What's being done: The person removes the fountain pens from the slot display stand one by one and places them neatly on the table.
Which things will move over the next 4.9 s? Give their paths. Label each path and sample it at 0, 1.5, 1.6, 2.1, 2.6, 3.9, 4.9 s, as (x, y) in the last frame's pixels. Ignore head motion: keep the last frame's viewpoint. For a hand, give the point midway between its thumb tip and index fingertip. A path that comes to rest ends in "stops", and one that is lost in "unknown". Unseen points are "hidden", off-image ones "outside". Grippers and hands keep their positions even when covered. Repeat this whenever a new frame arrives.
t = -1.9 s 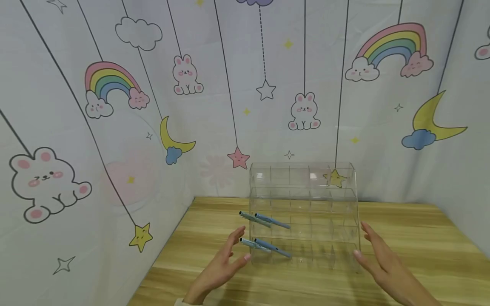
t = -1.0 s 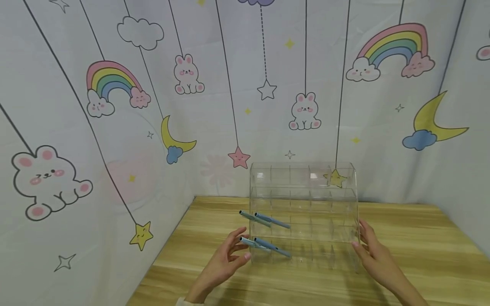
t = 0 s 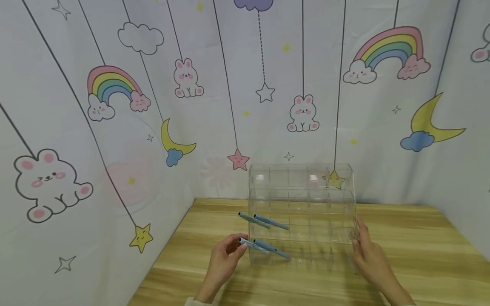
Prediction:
light blue fountain pen: (254, 246) (231, 240) (231, 242) (223, 244) (223, 246) (224, 251) (226, 258)
left hand: (244, 238) (221, 220) (222, 220) (223, 219) (222, 221) (222, 227) (226, 239)

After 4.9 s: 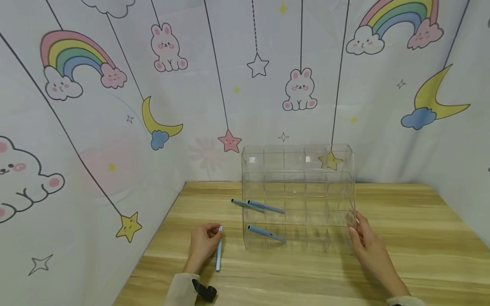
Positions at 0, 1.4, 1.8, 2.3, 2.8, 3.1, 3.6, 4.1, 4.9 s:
left hand: (218, 227) (229, 219) (231, 220) (234, 221) (238, 224) (239, 224) (243, 227) (245, 228) (247, 230)

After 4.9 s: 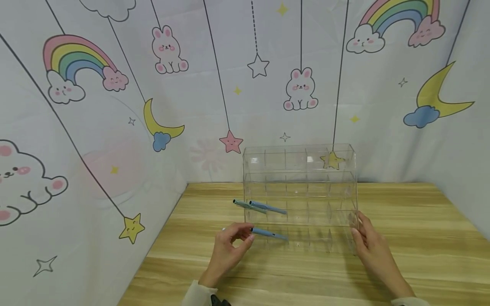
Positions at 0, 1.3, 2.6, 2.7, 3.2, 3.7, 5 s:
blue fountain pen: (269, 234) (267, 234) (248, 227) (245, 226) (239, 227) (229, 233) (217, 238)
left hand: (249, 230) (248, 228) (229, 218) (227, 217) (219, 214) (213, 212) (213, 210)

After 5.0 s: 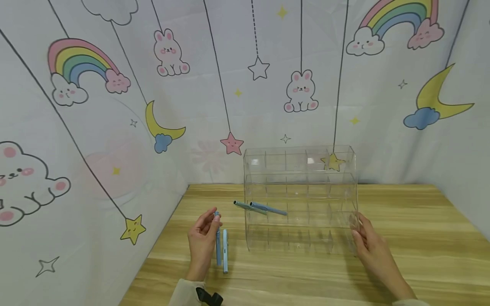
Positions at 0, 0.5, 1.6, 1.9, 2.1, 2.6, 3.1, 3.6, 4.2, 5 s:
blue fountain pen: (218, 239) (215, 242) (218, 249) (219, 250) stops
left hand: (214, 211) (213, 213) (213, 225) (213, 227) (214, 227) (215, 227) (217, 227) stops

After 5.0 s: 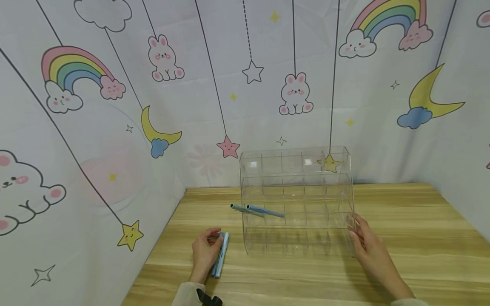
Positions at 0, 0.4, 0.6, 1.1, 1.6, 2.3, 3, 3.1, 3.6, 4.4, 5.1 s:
left hand: (218, 232) (217, 230) (217, 227) (220, 220) (222, 217) (226, 215) (228, 211) (230, 211) (232, 210) (235, 209) (235, 206)

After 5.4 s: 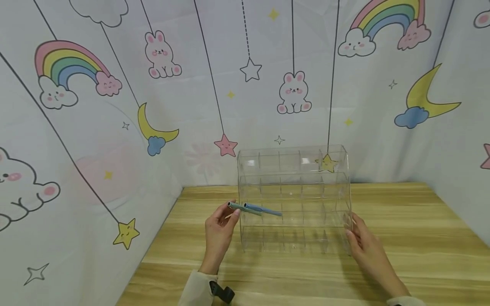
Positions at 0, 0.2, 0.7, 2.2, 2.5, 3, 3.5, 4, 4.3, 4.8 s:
green fountain pen: (245, 209) (245, 209) (244, 209) (227, 208) (223, 208) (216, 210) (208, 215) (207, 219) (207, 221) (204, 225)
left hand: (233, 205) (233, 204) (233, 205) (211, 205) (206, 205) (199, 204) (194, 204) stops

